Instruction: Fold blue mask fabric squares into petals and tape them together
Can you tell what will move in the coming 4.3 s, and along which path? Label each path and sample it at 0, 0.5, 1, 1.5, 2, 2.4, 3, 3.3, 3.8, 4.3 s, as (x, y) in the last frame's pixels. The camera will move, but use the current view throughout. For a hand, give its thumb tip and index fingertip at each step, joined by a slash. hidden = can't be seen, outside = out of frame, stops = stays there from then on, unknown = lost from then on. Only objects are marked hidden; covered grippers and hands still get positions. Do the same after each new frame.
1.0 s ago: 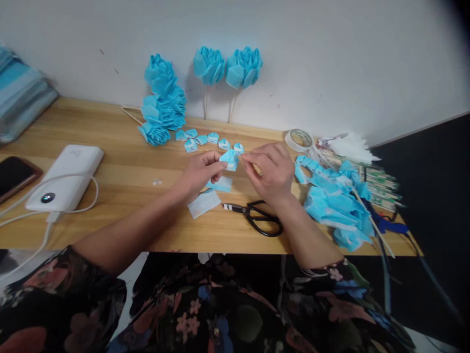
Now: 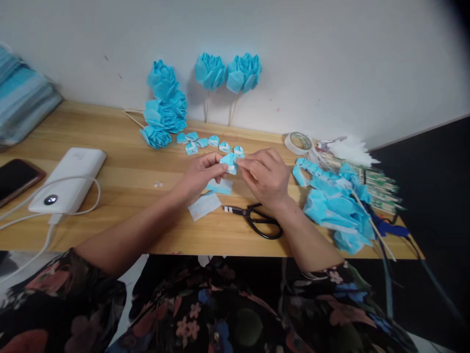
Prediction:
folded blue fabric petal: (228, 163) (228, 161) (230, 157) (237, 158) (235, 165) (236, 165) (237, 167) (226, 153) (214, 160) (214, 160)
left hand: (231, 167)/(224, 171) (228, 165)/(224, 167) (227, 163)/(224, 165) (232, 162)/(225, 170) (234, 170)/(226, 175) (234, 171)/(228, 173) (230, 169)/(227, 173) (217, 157)/(216, 163) (200, 150)/(206, 146) (219, 169)/(230, 164)
right hand: (243, 164)/(236, 167) (242, 164)/(232, 165) (253, 156)/(247, 145) (237, 164)/(236, 145) (239, 161)/(235, 149) (244, 157)/(236, 149) (243, 161)/(239, 149) (251, 152)/(247, 145) (253, 152)/(250, 145) (255, 148)/(253, 142)

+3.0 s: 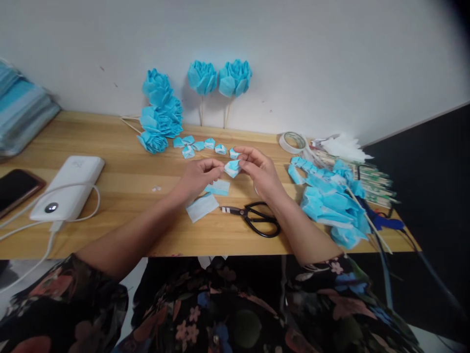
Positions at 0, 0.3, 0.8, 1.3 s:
folded blue fabric petal: (232, 169) (220, 155) (210, 163) (210, 163)
left hand: (226, 171)/(223, 174) (212, 159)/(212, 165) (197, 153)/(203, 149) (216, 171)/(227, 166)
right hand: (238, 162)/(234, 151) (245, 154)/(242, 147) (247, 153)/(244, 146) (250, 150)/(248, 143)

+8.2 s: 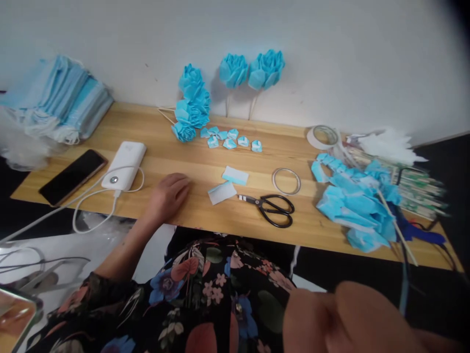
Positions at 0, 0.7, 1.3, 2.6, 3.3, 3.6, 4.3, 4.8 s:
white and blue mask fabric square: (235, 176) (235, 176) (235, 176) (243, 148) (241, 150) (240, 147) stops
left hand: (187, 187)/(192, 183) (199, 193)/(204, 190) (221, 192)/(221, 191) (245, 150)/(239, 152) (245, 154)/(242, 149) (243, 151)/(236, 153) (238, 145)/(234, 149) (237, 143)/(234, 147)

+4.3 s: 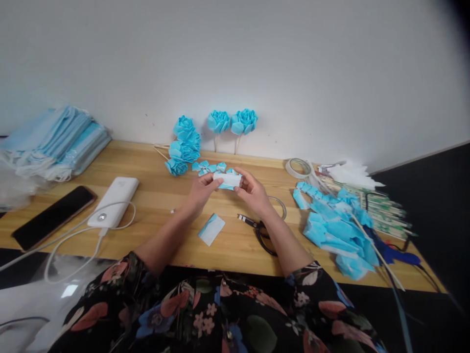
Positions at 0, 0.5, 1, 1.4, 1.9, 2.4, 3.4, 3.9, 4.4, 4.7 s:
white and blue mask fabric square: (227, 181) (226, 181) (227, 179) (229, 181) (227, 194) (221, 195) (224, 201) stops
white and blue mask fabric square: (211, 229) (211, 229) (211, 229) (211, 229) (211, 229) (211, 229) (232, 190) (232, 191) (224, 181) (223, 179)
left hand: (225, 179)/(222, 182) (224, 178)/(222, 180) (223, 184)/(222, 178) (224, 186)/(224, 177) (210, 174)/(208, 163) (210, 175)/(209, 164) (233, 193)/(228, 195) (236, 198)/(230, 198) (224, 178)/(221, 179) (222, 176)/(219, 176)
right hand: (232, 188)/(231, 168) (234, 186)/(232, 169) (237, 185)/(233, 170) (235, 185)/(232, 172) (238, 192)/(236, 179) (224, 202)/(219, 201) (237, 191)/(230, 179) (236, 189)/(230, 174) (238, 189)/(231, 174) (234, 189)/(230, 173)

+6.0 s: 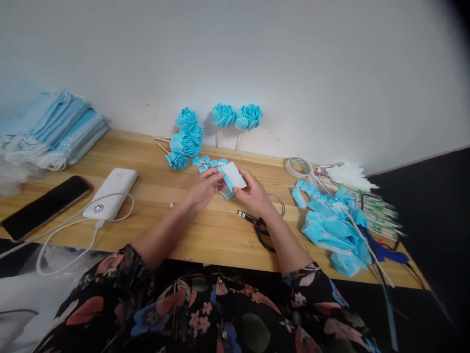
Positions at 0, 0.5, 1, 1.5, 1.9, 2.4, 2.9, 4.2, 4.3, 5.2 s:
left hand: (227, 173)/(221, 175) (232, 180)/(229, 179) (229, 176)/(225, 176) (228, 173)/(224, 174) (224, 170)/(220, 172) (231, 178)/(228, 175) (229, 179)/(228, 174) (234, 184)/(232, 175) (234, 182)/(231, 184) (233, 181)/(229, 187)
right hand: (233, 189)/(231, 168) (233, 189)/(230, 168) (230, 187)/(229, 166) (232, 186)/(230, 167) (239, 182)/(240, 163) (234, 184)/(229, 184) (235, 181)/(236, 181) (234, 183)/(234, 171) (234, 183)/(234, 171) (240, 179)/(239, 177)

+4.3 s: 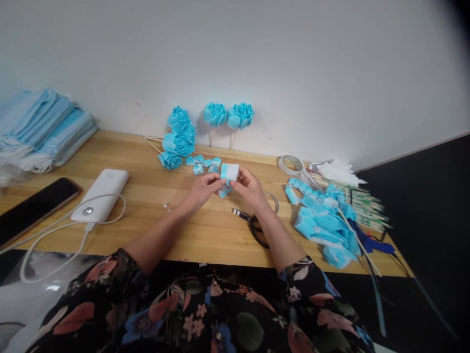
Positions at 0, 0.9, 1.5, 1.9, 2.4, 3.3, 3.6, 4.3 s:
left hand: (228, 180)/(225, 182) (227, 180)/(223, 186) (224, 177)/(221, 183) (226, 176)/(223, 183) (223, 175)/(221, 181) (223, 174)/(219, 180) (222, 172)/(218, 178) (222, 170)/(218, 176)
right hand: (227, 182)/(228, 170) (234, 178)/(233, 176) (231, 183)/(226, 183) (231, 183)/(225, 184) (231, 175)/(227, 178) (226, 182)/(229, 188) (223, 186)/(225, 188) (231, 178)/(233, 172)

